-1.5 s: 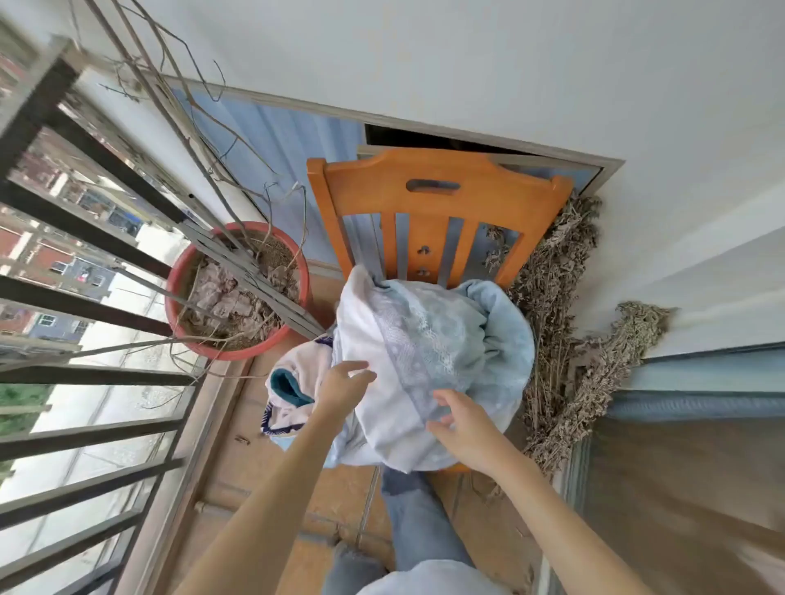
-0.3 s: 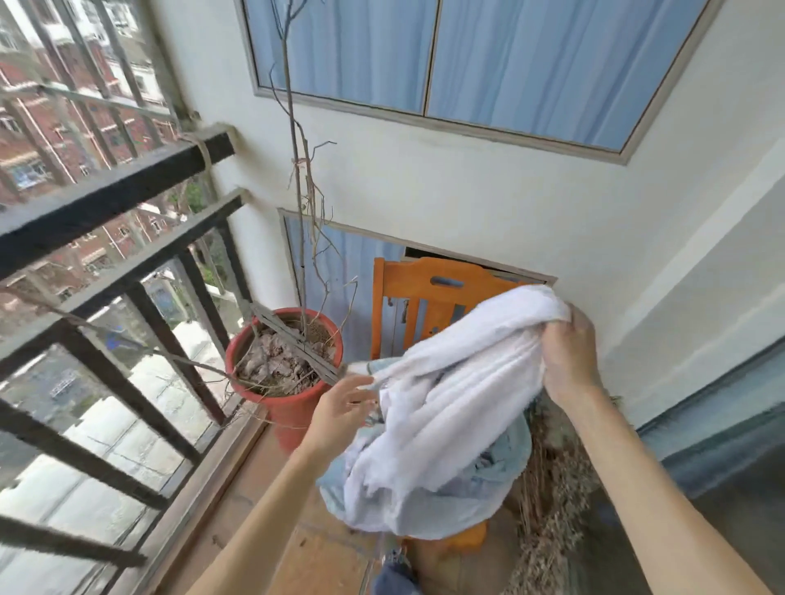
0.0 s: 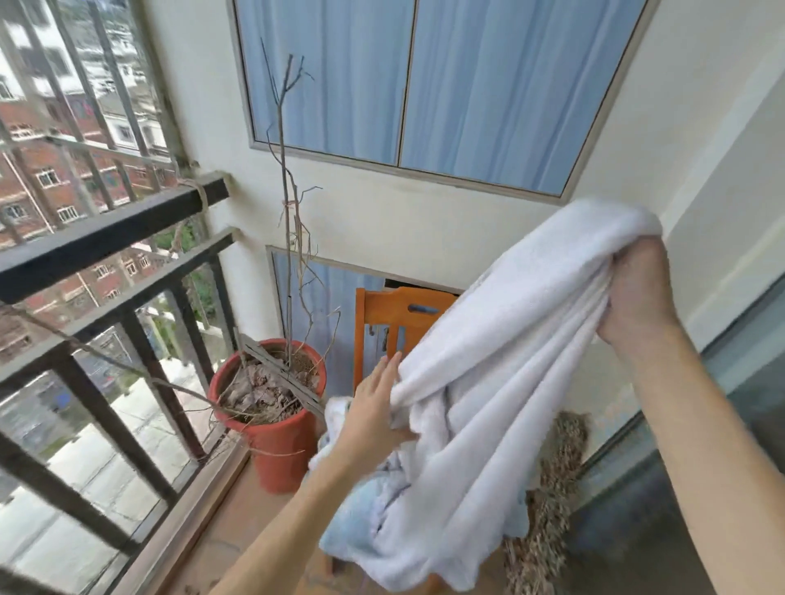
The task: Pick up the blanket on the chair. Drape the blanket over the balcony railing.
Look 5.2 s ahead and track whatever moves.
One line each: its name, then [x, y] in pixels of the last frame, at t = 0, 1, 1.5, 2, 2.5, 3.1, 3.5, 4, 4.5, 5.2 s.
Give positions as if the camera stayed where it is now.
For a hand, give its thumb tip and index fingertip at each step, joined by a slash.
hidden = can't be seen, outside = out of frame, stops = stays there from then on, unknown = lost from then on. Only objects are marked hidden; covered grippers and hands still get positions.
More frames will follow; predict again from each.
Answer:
pink and teal fleece blanket: [472, 417] outside outside hidden hidden hidden hidden hidden hidden hidden
right hand: [600, 227]/[580, 223] outside/[198, 512] unknown

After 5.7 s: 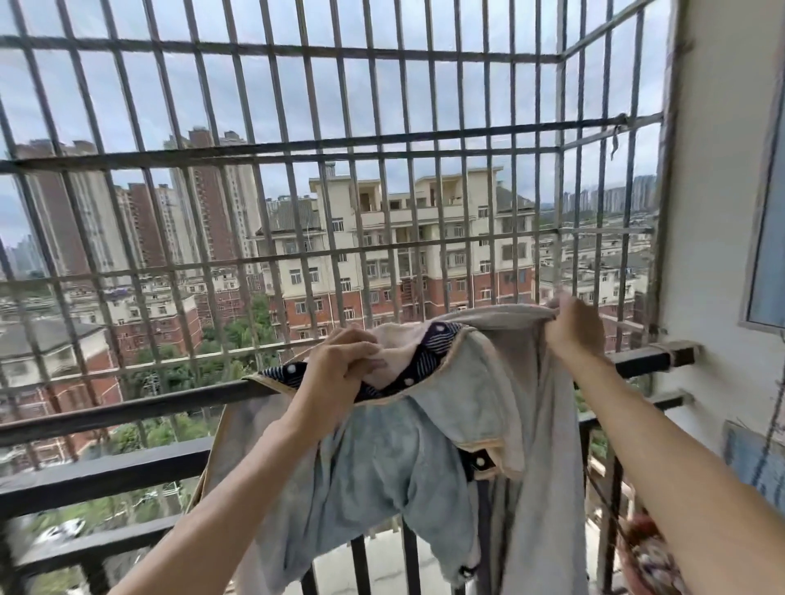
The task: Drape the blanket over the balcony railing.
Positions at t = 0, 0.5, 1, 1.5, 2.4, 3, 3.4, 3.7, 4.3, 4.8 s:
pink and teal fleece blanket: [405, 448] [400, 446] [398, 447] [406, 447] [421, 468] [377, 491] [385, 495] [383, 509] [362, 476] [372, 481]
left hand: [370, 357]/[381, 357] [377, 361]/[375, 376] [362, 358]/[373, 369] [350, 357]/[353, 330] [325, 380]/[365, 355] [305, 495]/[309, 497] [307, 584]/outside outside [289, 583]/[287, 586] [372, 417]/[388, 395]
right hand: [563, 321]/[550, 310] [473, 374]/[475, 315] [461, 380]/[458, 334] [488, 323]/[479, 306] [398, 549]/[386, 496] [417, 394]/[455, 339] [460, 445]/[471, 408] [479, 467]/[487, 417] [402, 246]/[414, 236] [398, 342]/[419, 330]

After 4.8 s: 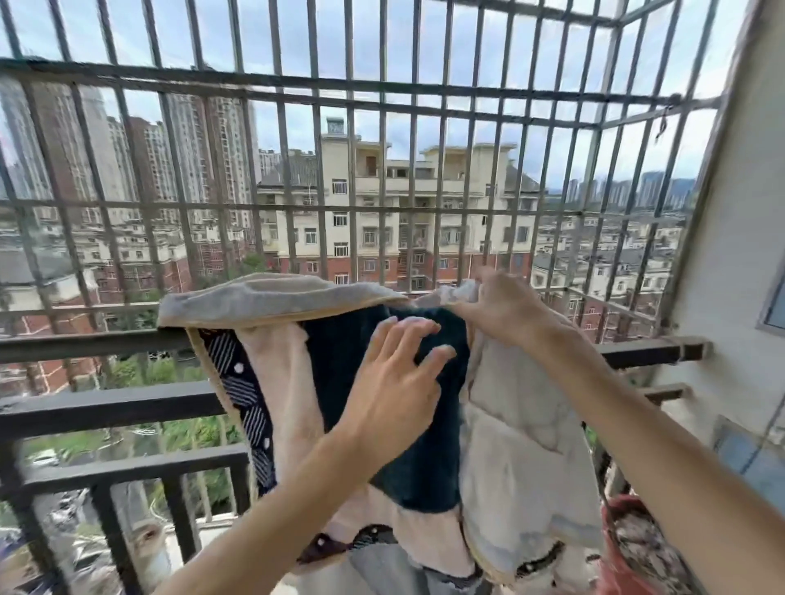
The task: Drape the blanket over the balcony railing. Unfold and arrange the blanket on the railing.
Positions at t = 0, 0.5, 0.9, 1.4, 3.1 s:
pink and teal fleece blanket: [411, 436] [428, 402] [391, 423] [380, 430] [396, 465]
left hand: [425, 371]/[442, 351] [425, 317]/[438, 318] [431, 321]/[440, 326] [433, 320]/[443, 324] [440, 486]/[427, 487]
right hand: [450, 299]/[470, 290] [581, 270]/[567, 258] [458, 326]/[454, 311] [482, 323]/[476, 312] outside

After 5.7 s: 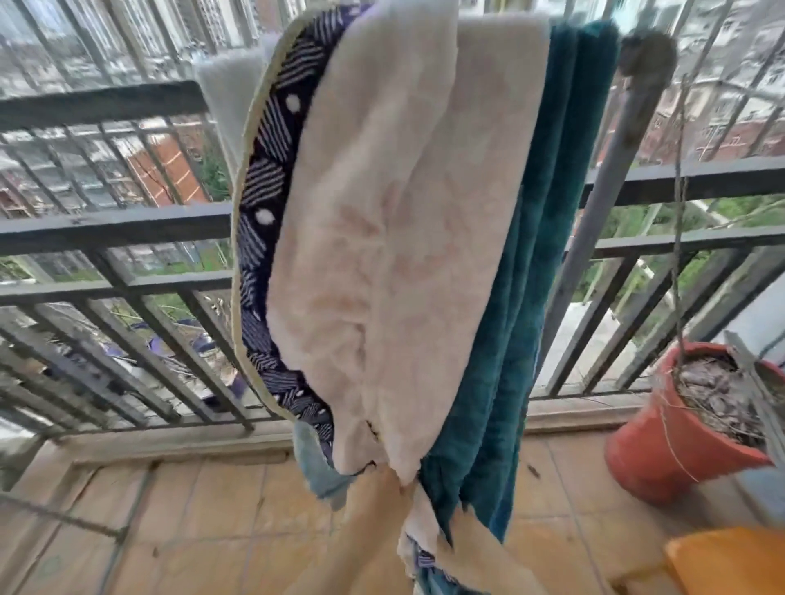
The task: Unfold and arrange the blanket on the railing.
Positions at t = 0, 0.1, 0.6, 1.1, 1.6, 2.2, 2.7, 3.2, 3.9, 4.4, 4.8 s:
pink and teal fleece blanket: [411, 270] [412, 278] [402, 273] [425, 277] [415, 279] [242, 292] [63, 286] outside outside outside [297, 297]
left hand: [409, 477]/[395, 490] [420, 457]/[393, 465] [376, 202]/[364, 189] [406, 213]/[390, 223] [311, 78]/[237, 76] outside outside outside outside outside outside
right hand: [438, 531]/[445, 504] [448, 489]/[459, 451] [372, 220]/[400, 238] [406, 318]/[421, 335] [427, 297]/[478, 259] [121, 156]/[213, 103] [6, 166]/outside outside outside outside outside

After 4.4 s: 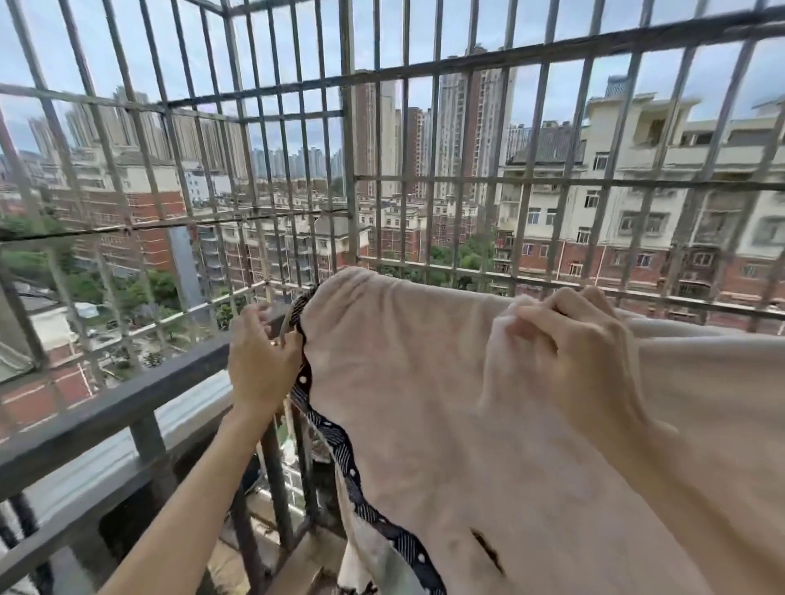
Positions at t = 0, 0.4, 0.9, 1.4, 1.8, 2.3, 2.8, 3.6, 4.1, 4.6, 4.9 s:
pink and teal fleece blanket: [527, 436] [651, 499] [651, 499] [651, 499] outside outside outside outside outside outside outside
left hand: [294, 331]/[278, 316] [557, 304]/[578, 286] outside unknown
right hand: [528, 314]/[518, 319] [613, 380]/[615, 352] outside unknown

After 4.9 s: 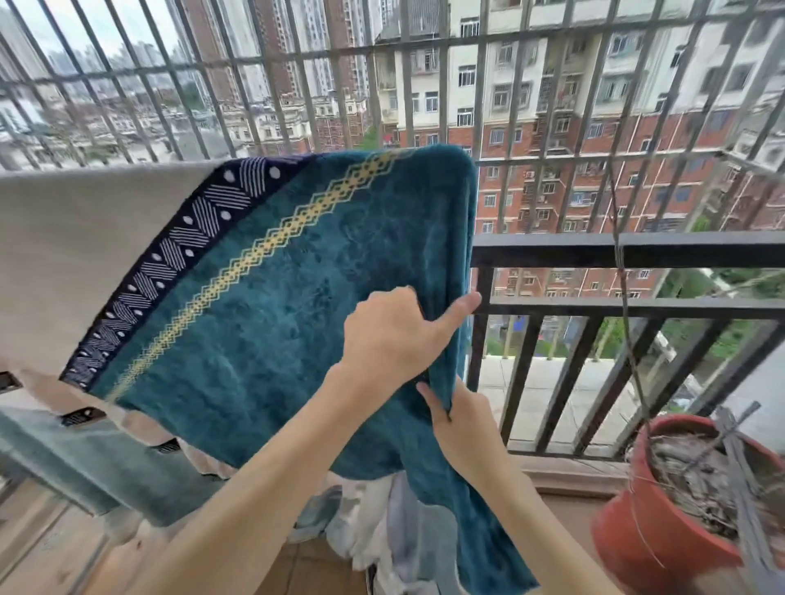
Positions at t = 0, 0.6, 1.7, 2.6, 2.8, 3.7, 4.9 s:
pink and teal fleece blanket: [245, 325] [289, 318] [271, 339] [110, 308] [103, 306] [140, 297] [107, 293]
left hand: [474, 294]/[421, 324] [454, 413]/[437, 437] [181, 488]/[191, 507] outside outside [50, 456]/[63, 447] [32, 419]/[8, 422]
right hand: [423, 384]/[426, 364] [450, 487]/[446, 455] [281, 532]/[290, 527] outside outside [87, 449]/[81, 460] [44, 359]/[40, 390]

